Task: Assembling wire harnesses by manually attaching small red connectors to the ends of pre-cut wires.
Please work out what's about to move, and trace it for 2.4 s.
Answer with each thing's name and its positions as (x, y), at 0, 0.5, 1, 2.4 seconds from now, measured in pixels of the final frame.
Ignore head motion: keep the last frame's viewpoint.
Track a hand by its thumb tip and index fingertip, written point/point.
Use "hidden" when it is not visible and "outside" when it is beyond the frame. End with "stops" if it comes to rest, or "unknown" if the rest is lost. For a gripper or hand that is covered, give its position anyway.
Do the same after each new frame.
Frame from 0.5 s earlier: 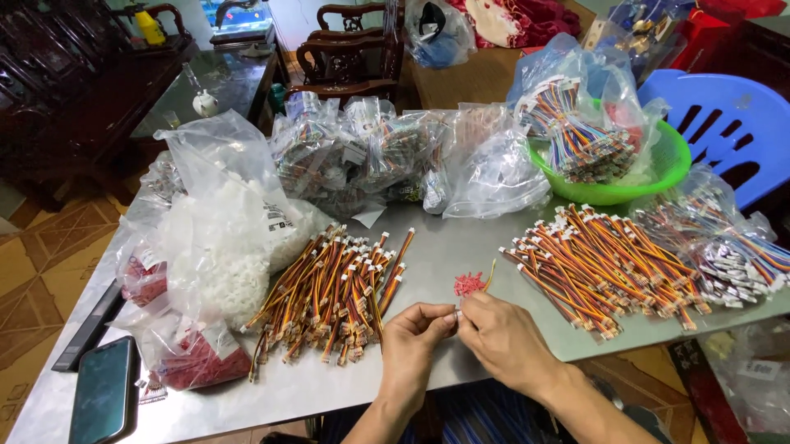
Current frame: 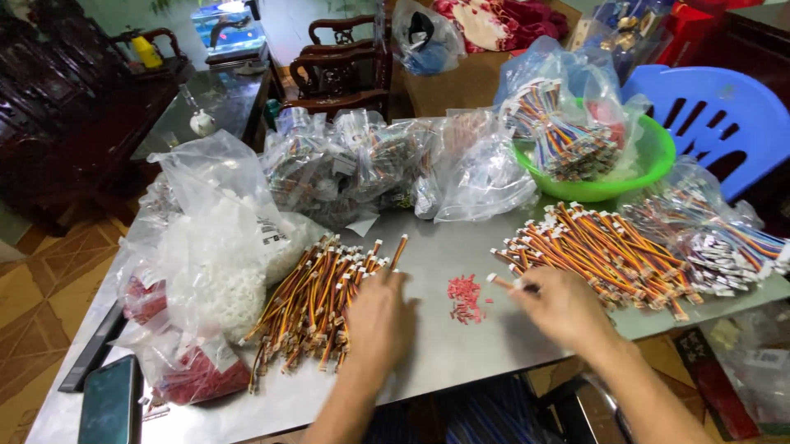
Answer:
orange wire harness with white plugs: hidden hidden (374, 268) (442, 306)
small black tool with white tip: (531, 289) (509, 302) (497, 321) (499, 314)
left hand: (417, 304)/(407, 280) (398, 299)/(396, 294) (388, 279)/(392, 276) (416, 305)/(416, 295)
right hand: (511, 292)/(521, 299) (496, 316)/(493, 308) (504, 327)/(497, 321) (471, 314)/(467, 298)

